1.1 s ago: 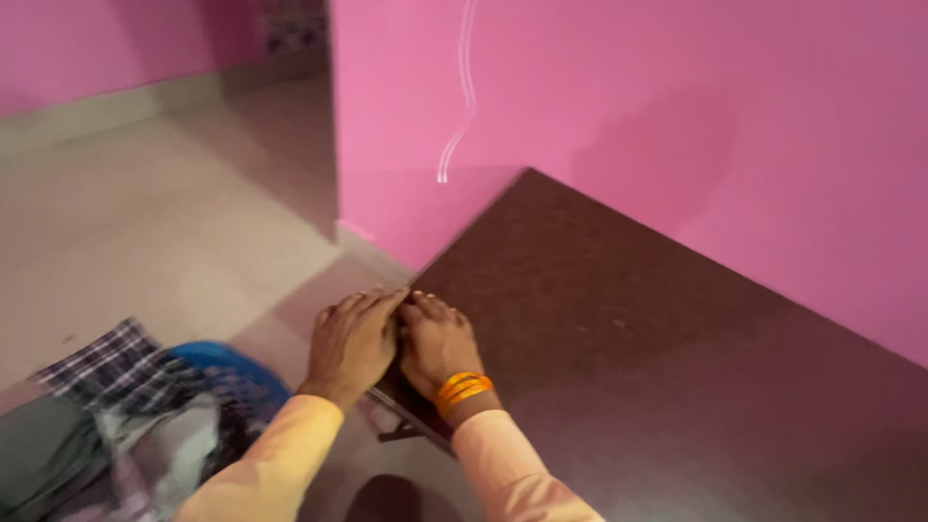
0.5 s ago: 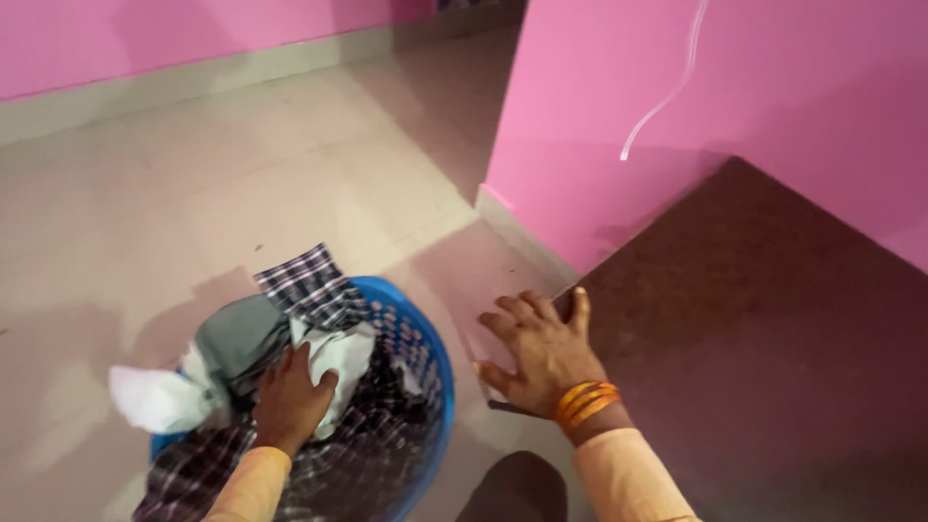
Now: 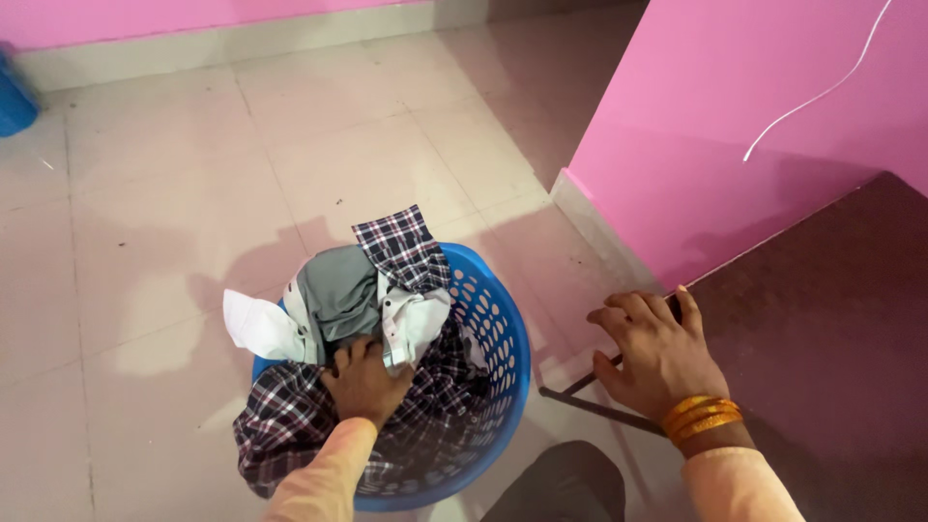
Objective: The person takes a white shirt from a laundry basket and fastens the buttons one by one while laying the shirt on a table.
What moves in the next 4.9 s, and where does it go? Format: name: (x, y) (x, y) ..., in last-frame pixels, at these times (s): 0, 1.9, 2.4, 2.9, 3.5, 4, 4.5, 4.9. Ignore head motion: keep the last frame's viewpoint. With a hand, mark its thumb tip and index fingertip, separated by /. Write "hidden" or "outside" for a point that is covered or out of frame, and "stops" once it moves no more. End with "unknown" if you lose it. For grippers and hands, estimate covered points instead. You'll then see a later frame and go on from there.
white and grey button-up shirt: (341, 312) hidden hidden hidden outside outside outside outside
right hand: (601, 356)/(593, 314) outside outside outside outside outside outside outside

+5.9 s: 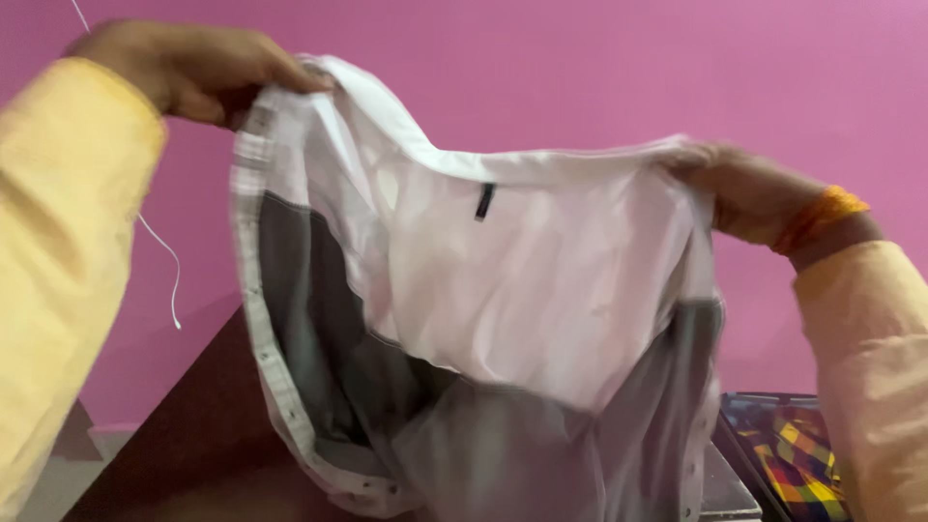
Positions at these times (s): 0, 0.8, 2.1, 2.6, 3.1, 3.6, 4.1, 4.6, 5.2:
white and grey button-up shirt: (486, 341) (483, 370) (492, 418) (500, 418) (512, 426) (526, 436) (488, 391) (468, 332) (462, 338)
left hand: (317, 82)/(318, 100) (377, 201)/(378, 211) (438, 356)/(429, 346) (454, 349)/(446, 340) (475, 374)/(466, 359) (467, 378)/(455, 370) (448, 317)/(439, 320) (440, 286)/(435, 286) (436, 282)/(430, 278)
right hand: (656, 163)/(634, 176) (608, 190)/(595, 198) (503, 357)/(505, 350) (476, 360)/(499, 364) (489, 366)/(498, 368) (488, 383)/(496, 394) (454, 332)/(461, 339) (451, 281)/(449, 293) (444, 286)/(445, 284)

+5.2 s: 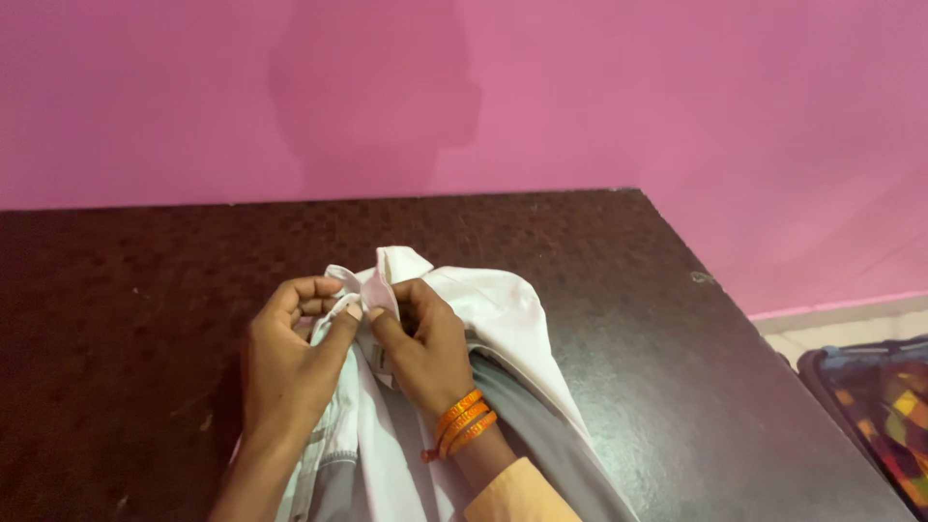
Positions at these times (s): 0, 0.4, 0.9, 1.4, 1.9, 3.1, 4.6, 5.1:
white and grey button-up shirt: (413, 413) (420, 404) (430, 386) (426, 376) (423, 379) (427, 385) (412, 382) (413, 379)
left hand: (354, 307)/(340, 294) (350, 315)/(343, 307) (351, 311)/(354, 302) (359, 310)/(346, 284) (343, 303)/(339, 302) (358, 296)/(364, 288) (358, 295)/(365, 299) (366, 301)/(370, 299)
right hand: (371, 311)/(373, 301) (389, 330)/(395, 321) (406, 298)/(415, 294) (385, 315)/(394, 288) (406, 306)/(411, 292) (404, 293)/(396, 291) (375, 314)/(379, 294) (376, 320)/(379, 302)

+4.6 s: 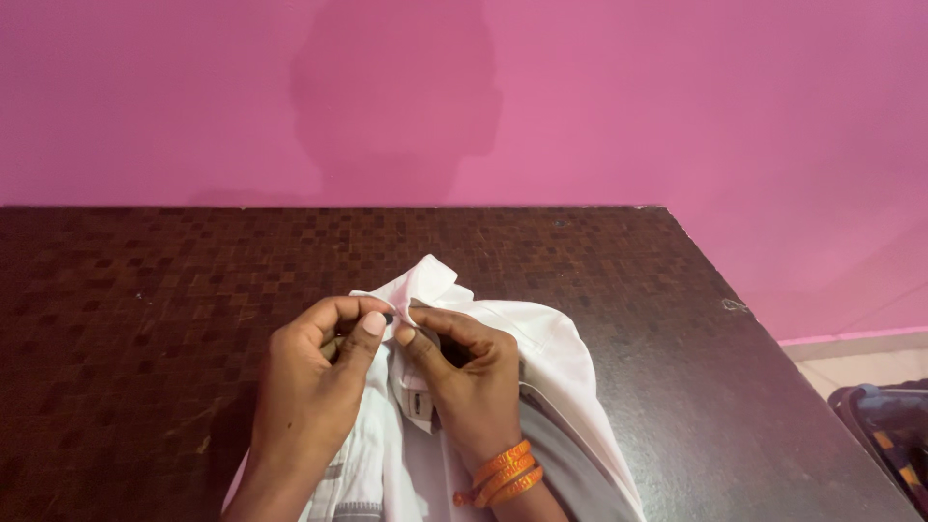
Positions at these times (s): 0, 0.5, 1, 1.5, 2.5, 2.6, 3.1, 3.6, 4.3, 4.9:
left hand: (385, 315)/(391, 318) (392, 321)/(395, 318) (404, 327)/(393, 329) (405, 325)/(400, 328) (405, 315)/(400, 320) (405, 316)/(400, 320) (405, 316)/(401, 321) (398, 313)/(395, 319) (396, 320)/(392, 328) (409, 327)/(405, 335)
right hand: (401, 336)/(405, 314) (402, 343)/(406, 322) (408, 337)/(412, 325) (418, 327)/(412, 315) (416, 323)/(420, 323) (418, 324)/(423, 322) (415, 335)/(422, 331) (405, 345)/(411, 340) (405, 340)/(401, 329) (405, 340)/(409, 326)

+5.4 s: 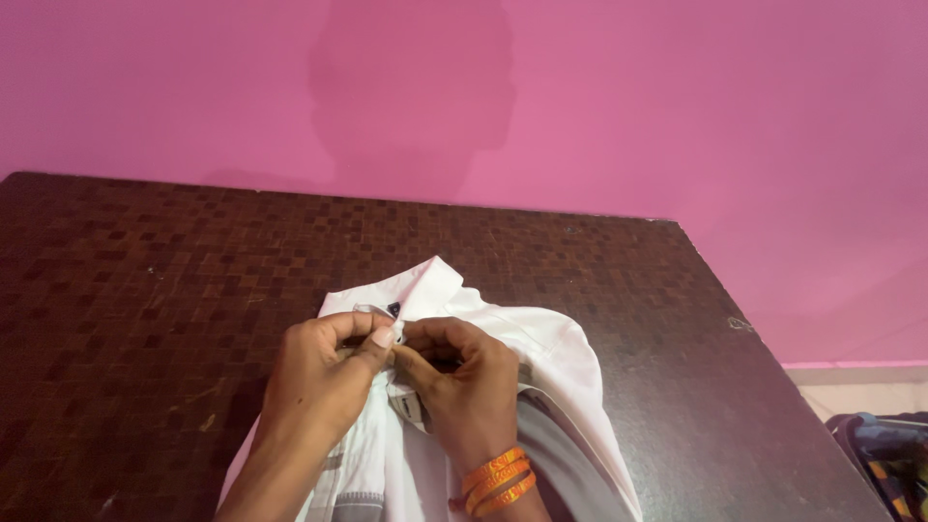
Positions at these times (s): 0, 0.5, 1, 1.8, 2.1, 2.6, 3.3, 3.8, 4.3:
left hand: (395, 327)/(395, 336) (388, 330)/(391, 344) (398, 344)/(383, 338) (391, 346)/(387, 331) (386, 340)/(388, 330) (382, 342)/(386, 330) (379, 336)/(387, 331) (394, 350)/(392, 316) (392, 342)/(398, 316)
right hand: (394, 349)/(405, 332) (392, 361)/(402, 331) (397, 353)/(408, 334) (402, 342)/(398, 332) (400, 344)/(397, 328) (402, 342)/(397, 327) (404, 340)/(400, 327) (412, 337)/(409, 318) (413, 337)/(415, 319)

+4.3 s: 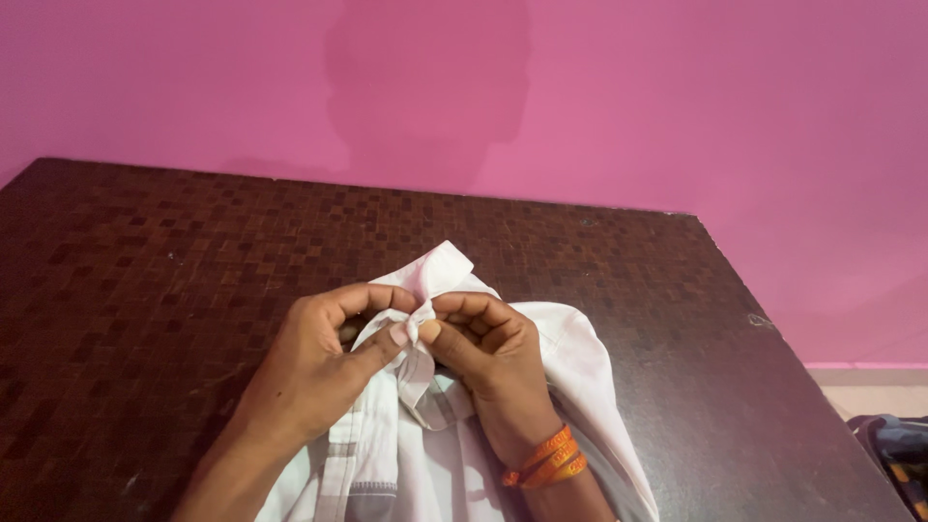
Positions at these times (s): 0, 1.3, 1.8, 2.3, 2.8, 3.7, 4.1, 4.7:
left hand: (410, 332)/(416, 307) (397, 335)/(386, 301) (396, 341)/(390, 327) (404, 336)/(394, 324) (418, 352)/(413, 313) (417, 331)/(406, 309) (415, 329)/(406, 312) (401, 336)/(406, 299)
right hand: (431, 327)/(433, 309) (412, 344)/(418, 328) (404, 357)/(409, 337) (409, 349)/(413, 337) (417, 339)/(421, 322) (418, 333)/(416, 328) (420, 331)/(417, 329) (426, 325)/(423, 318)

